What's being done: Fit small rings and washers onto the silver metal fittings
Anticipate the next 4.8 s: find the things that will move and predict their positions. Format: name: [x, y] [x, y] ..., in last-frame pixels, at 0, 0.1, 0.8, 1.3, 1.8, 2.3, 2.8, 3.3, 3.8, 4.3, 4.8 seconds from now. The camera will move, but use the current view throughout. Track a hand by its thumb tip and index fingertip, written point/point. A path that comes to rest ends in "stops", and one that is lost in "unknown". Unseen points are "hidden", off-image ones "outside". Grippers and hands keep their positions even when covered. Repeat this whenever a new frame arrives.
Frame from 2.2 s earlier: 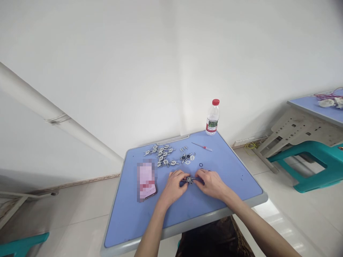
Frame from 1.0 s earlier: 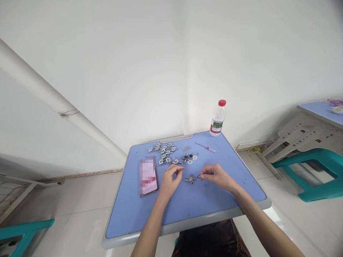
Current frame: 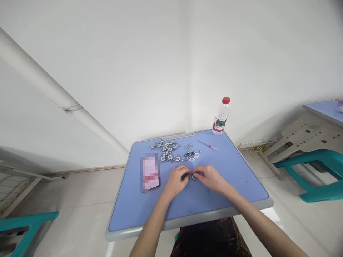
flat silver washer: hidden hidden hidden hidden [196, 155] [188, 162] [184, 166] [190, 169] [200, 177] [194, 175] [192, 176]
left hand: [187, 176]/[194, 175] [186, 176]/[194, 174] [192, 179]/[195, 175] [187, 175]/[192, 171] [183, 169]/[187, 167] [186, 168]/[188, 165] [183, 166]/[184, 167] [188, 172]/[189, 166] [187, 171]/[191, 171] [189, 175]/[195, 175] [192, 182]/[194, 175]
right hand: [196, 174]/[192, 177] [197, 172]/[193, 173] [204, 156]/[200, 156] [204, 154]/[201, 154] [198, 157]/[197, 155] [190, 162]/[190, 164] [186, 168]/[185, 172] [193, 167]/[192, 170] [202, 177]/[202, 182] [198, 175]/[197, 178] [197, 171]/[197, 174]

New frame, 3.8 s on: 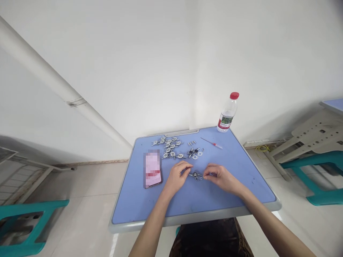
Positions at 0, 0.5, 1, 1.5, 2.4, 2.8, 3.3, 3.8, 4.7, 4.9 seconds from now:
flat silver washer: [203, 176] [196, 173] [195, 174] [196, 174] hidden hidden hidden hidden hidden hidden
left hand: [190, 168]/[194, 169] [191, 173]/[198, 173] [194, 180]/[197, 173] [196, 176]/[197, 175] [192, 177]/[195, 176] [192, 177]/[194, 177] [192, 176]/[194, 177] [192, 177]/[192, 178] stops
right hand: [205, 176]/[204, 180] [201, 173]/[200, 176] [200, 169]/[200, 172] [203, 173]/[200, 175] [201, 177]/[199, 177] [198, 181]/[200, 180] [198, 178]/[200, 181] [202, 176]/[200, 176] [201, 179]/[201, 181] [201, 179]/[201, 181]

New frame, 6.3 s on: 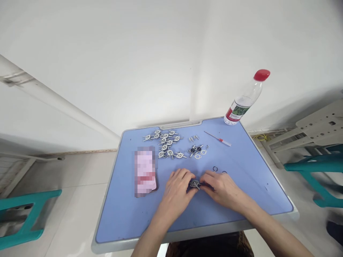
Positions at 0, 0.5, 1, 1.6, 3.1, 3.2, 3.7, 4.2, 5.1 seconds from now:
right hand: [203, 185]/[202, 184] [203, 184]/[205, 188] [204, 184]/[205, 189] [205, 184]/[206, 189] [205, 184]/[205, 188] [205, 184]/[206, 188] [212, 175]/[211, 178] [216, 150]/[212, 152] [208, 146]/[207, 147]

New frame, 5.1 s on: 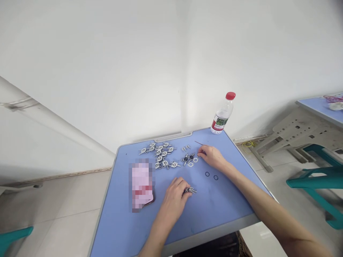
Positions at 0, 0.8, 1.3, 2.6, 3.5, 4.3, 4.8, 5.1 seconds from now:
right hand: [200, 154]/[199, 155] [194, 187]/[192, 190] [200, 191]/[193, 193] [200, 178]/[196, 178] [200, 187]/[191, 188] [196, 189]/[185, 186] [192, 187]/[189, 183] [197, 188]/[188, 185]

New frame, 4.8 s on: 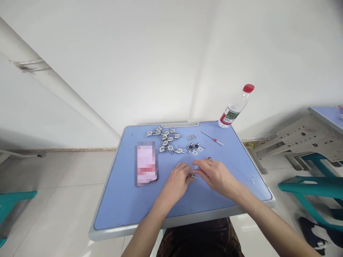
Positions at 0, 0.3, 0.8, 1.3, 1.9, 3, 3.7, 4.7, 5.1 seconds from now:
silver metal fitting: [192, 176] [192, 175] [195, 178] [198, 182] [201, 182] [200, 181] [199, 180] stops
small dark hex key: hidden hidden hidden hidden hidden hidden [219, 188] [216, 179] [214, 176]
left hand: [192, 177]/[194, 179] [192, 177]/[195, 177] [195, 185]/[191, 185] [201, 189]/[201, 179] [199, 184]/[200, 186] [199, 183]/[201, 185] [197, 181]/[200, 183] [197, 180]/[201, 182] [197, 179]/[200, 181]
right hand: [197, 171]/[193, 167] [202, 171]/[194, 169] [206, 181]/[200, 180] [212, 184]/[208, 177] [210, 180]/[209, 185] [209, 181]/[207, 185] [217, 176]/[212, 173] [223, 174]/[216, 165] [222, 171]/[216, 162]

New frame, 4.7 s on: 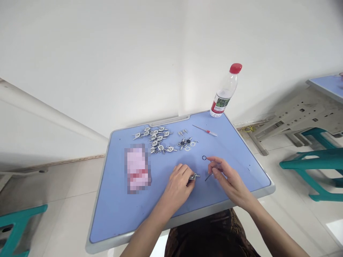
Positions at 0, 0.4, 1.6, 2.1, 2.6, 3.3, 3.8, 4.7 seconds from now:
small dark hex key: [208, 176] [206, 173] [197, 175] hidden hidden hidden hidden hidden
left hand: [191, 178]/[194, 180] [190, 177]/[193, 179] [192, 178]/[195, 178] [193, 178]/[198, 172] [192, 178]/[194, 179] stops
right hand: [215, 170]/[208, 161] [214, 167]/[207, 158] [198, 175]/[190, 173] [196, 176]/[182, 167] [197, 175]/[186, 167] [209, 138]/[201, 138] [200, 142]/[198, 142] [200, 173]/[194, 176]

